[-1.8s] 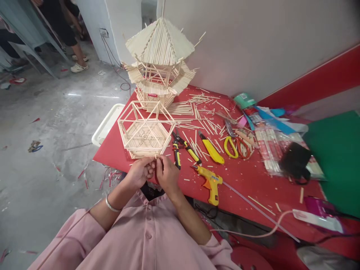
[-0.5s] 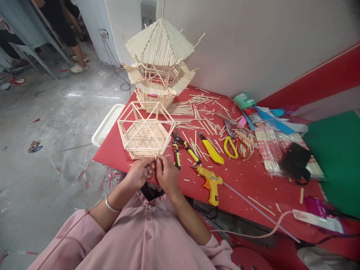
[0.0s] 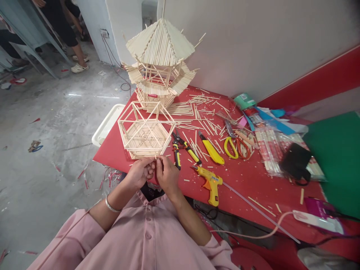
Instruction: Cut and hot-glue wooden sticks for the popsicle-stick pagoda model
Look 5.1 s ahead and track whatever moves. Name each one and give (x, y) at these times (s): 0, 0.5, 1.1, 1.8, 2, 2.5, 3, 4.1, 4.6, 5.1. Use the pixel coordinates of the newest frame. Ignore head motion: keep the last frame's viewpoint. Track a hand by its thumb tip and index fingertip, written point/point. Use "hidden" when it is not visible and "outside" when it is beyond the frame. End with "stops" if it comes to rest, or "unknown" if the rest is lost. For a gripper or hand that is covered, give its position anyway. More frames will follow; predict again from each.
left hand: (154, 157)/(152, 165) (154, 157)/(152, 165) (154, 157)/(153, 166) (154, 157)/(153, 166) (154, 157)/(153, 166) (154, 157)/(152, 165) (154, 158)/(153, 166) (151, 166)/(153, 170) (139, 166)/(142, 165) (143, 165)/(144, 166)
right hand: (159, 160)/(156, 157) (159, 160)/(156, 157) (159, 160)/(156, 157) (159, 160)/(156, 157) (159, 160)/(156, 157) (159, 160)/(156, 157) (159, 160)/(156, 157) (164, 167)/(162, 162) (163, 176)/(160, 172) (165, 171)/(162, 167)

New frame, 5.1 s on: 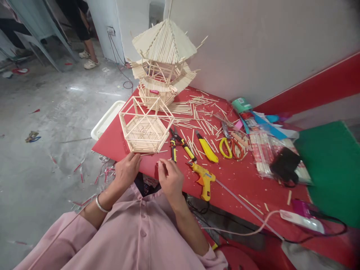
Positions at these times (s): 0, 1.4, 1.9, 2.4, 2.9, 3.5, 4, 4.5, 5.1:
thin wooden stick: hidden hidden hidden hidden hidden (195, 135) (194, 137) (198, 135) (173, 160)
left hand: (140, 158)/(141, 159) (140, 161)/(142, 165) (144, 160)/(144, 162) (150, 159)/(149, 161) (150, 160)/(151, 161) (149, 162)/(152, 162) (152, 164)/(153, 165) (159, 163)/(160, 165) (171, 164)/(171, 161)
right hand: (161, 163)/(159, 160) (165, 153)/(167, 149) (170, 162)/(169, 159) (188, 160)/(185, 158) (197, 140)/(196, 140) (198, 142)/(197, 140) (197, 143)/(196, 143) (197, 139)/(199, 132) (179, 154)/(175, 154)

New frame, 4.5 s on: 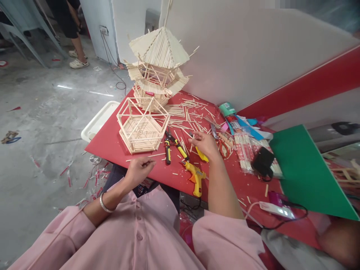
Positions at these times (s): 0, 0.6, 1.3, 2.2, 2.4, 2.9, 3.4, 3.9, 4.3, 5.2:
thin wooden stick: (190, 136) (169, 159) (146, 156) (144, 152) stops
left hand: (155, 162)/(155, 164) (167, 163)/(166, 159) (144, 154)/(144, 157) (143, 151)/(142, 159) stops
right hand: (189, 139)/(191, 133) (174, 152)/(170, 153) (150, 155)/(147, 159) (146, 150)/(146, 156) stops

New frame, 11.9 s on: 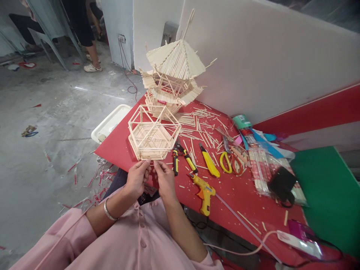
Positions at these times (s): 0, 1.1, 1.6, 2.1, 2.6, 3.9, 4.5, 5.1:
yellow hot glue gun: (205, 191) (203, 190) (194, 182) (165, 165) (164, 165) (165, 164) (186, 170) (186, 168)
thin wooden stick: (152, 159) (149, 163) (150, 166) (141, 167) (141, 166) (141, 166) (154, 164) (155, 162)
left hand: (152, 158)/(149, 167) (152, 162)/(147, 170) (151, 163)/(147, 173) (149, 164)/(148, 172) (149, 164)/(148, 172) (149, 164)/(148, 173) (151, 162)/(148, 173) (152, 161)/(149, 172)
right hand: (155, 161)/(152, 164) (202, 201)/(205, 193) (190, 196)/(191, 188) (162, 170)/(169, 174) (164, 170)/(169, 172) (164, 169)/(170, 171) (182, 173)/(186, 180) (183, 173)/(187, 176)

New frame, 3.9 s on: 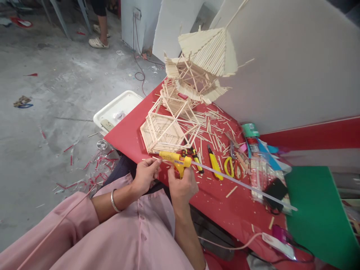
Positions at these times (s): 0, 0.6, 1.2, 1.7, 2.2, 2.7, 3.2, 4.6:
yellow hot glue gun: (178, 160) (199, 170) (198, 168) (198, 167) (197, 167) (198, 167) (204, 171) (216, 189)
thin wooden stick: (153, 159) (167, 159) (168, 157) (168, 157) (168, 157) (167, 157) (166, 157) (164, 155)
right hand: (175, 166)/(179, 168) (192, 172)/(195, 179) (193, 171)/(194, 175) (192, 171)/(195, 174) (192, 171)/(195, 175) (191, 170)/(193, 175) (193, 171)/(198, 179) (167, 156)/(164, 161)

